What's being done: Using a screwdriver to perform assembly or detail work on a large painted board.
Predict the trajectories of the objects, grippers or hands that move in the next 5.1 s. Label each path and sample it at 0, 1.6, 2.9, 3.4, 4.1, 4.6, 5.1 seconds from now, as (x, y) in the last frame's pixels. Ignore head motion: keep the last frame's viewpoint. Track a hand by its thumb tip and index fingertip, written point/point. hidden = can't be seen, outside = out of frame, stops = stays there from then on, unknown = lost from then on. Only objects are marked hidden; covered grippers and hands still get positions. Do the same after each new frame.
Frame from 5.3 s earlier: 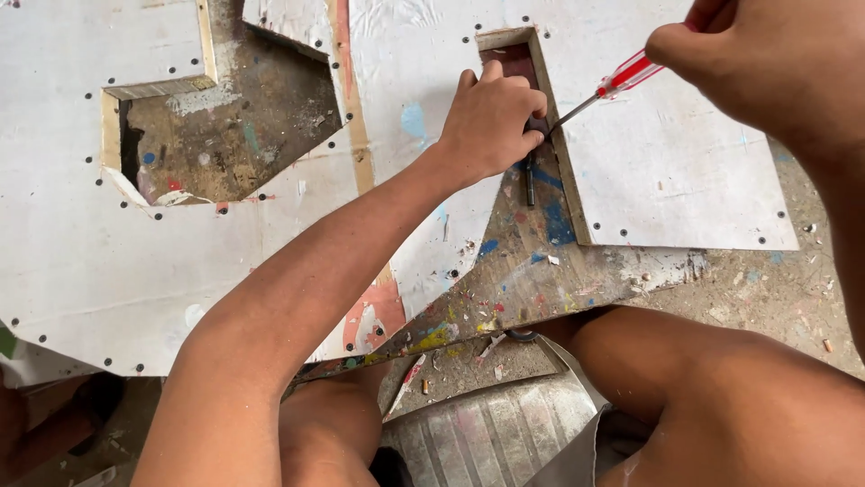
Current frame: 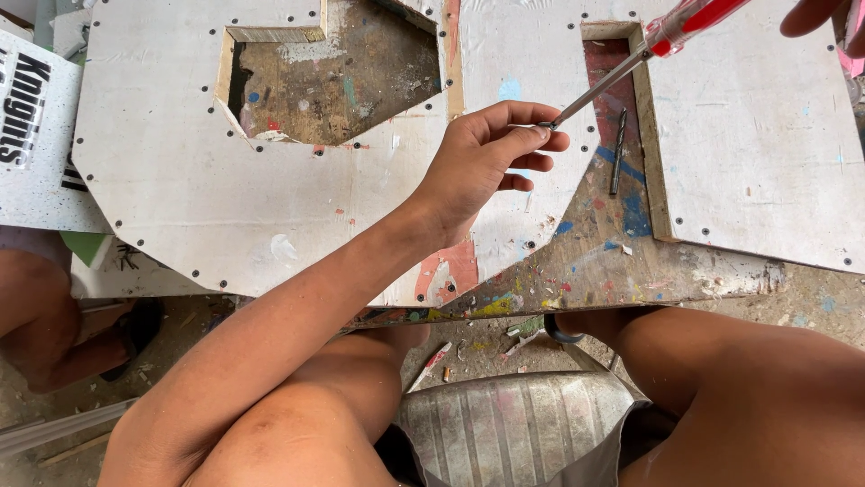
red-handled screwdriver: hidden hidden (644, 56) (642, 79) (639, 120) (594, 153) (595, 157)
small black screw: (545, 127) (554, 140) (535, 143) (537, 142) (560, 207) (556, 218) (554, 217)
left hand: (544, 132)/(561, 121) (544, 146)/(563, 136) (538, 157)/(557, 152) (533, 154)/(556, 147) (560, 215)/(565, 212) (552, 223)/(562, 219) (549, 217)/(559, 217)

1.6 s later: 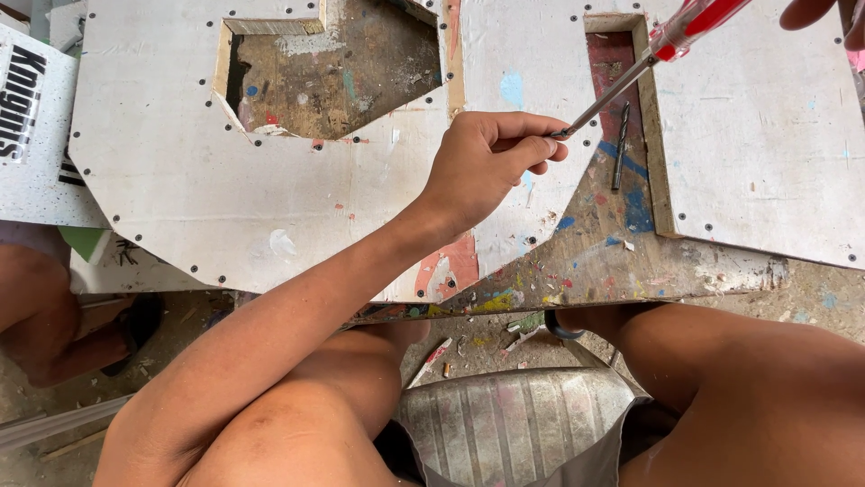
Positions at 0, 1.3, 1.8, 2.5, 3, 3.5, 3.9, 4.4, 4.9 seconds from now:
red-handled screwdriver: hidden (648, 51) (647, 74) (643, 116) (600, 150) (600, 154) (601, 155) (609, 162) (595, 172)
small black screw: (558, 137) (539, 139) (542, 139) (563, 205) (559, 215) (557, 214) (555, 215) stops
left hand: (549, 143)/(567, 133) (542, 154)/(561, 148) (537, 151)/(560, 143) (564, 212)/(569, 209) (555, 220)/(565, 216) stops

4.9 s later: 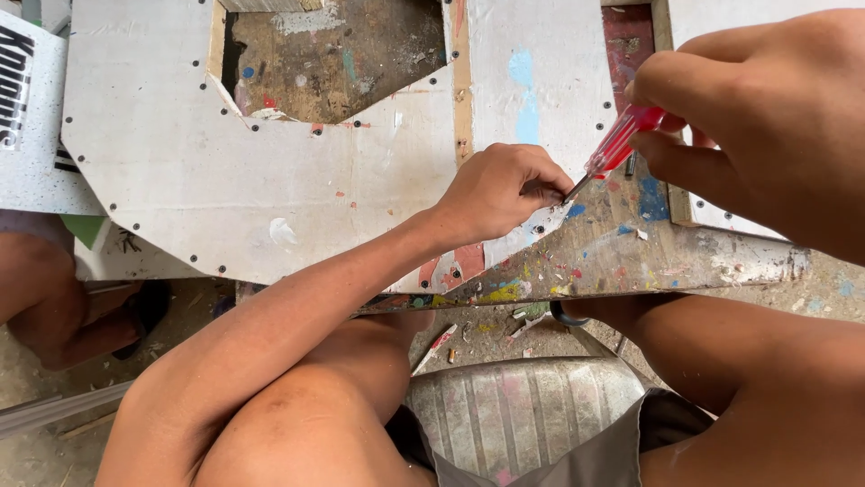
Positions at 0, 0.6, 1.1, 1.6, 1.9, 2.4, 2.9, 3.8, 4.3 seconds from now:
red-handled screwdriver: (611, 152) (636, 165) (627, 160) (623, 151) (611, 161) (605, 155) (634, 157) (623, 160) (614, 153)
left hand: (560, 199)/(573, 199) (578, 206)/(585, 196) (572, 195)/(582, 200) (579, 203)/(586, 201) (572, 211)/(586, 195) (573, 193)/(588, 192) (578, 202)/(580, 193) (610, 198)/(598, 200) (648, 217)/(633, 180)
right hand: (638, 125)/(682, 130) (631, 102)/(779, 179) (639, 130)/(750, 135) (656, 140)/(646, 110) (608, 122)/(725, 159) (604, 120)/(741, 141) (660, 161)/(627, 132) (595, 123)/(665, 123) (595, 109)/(604, 123)

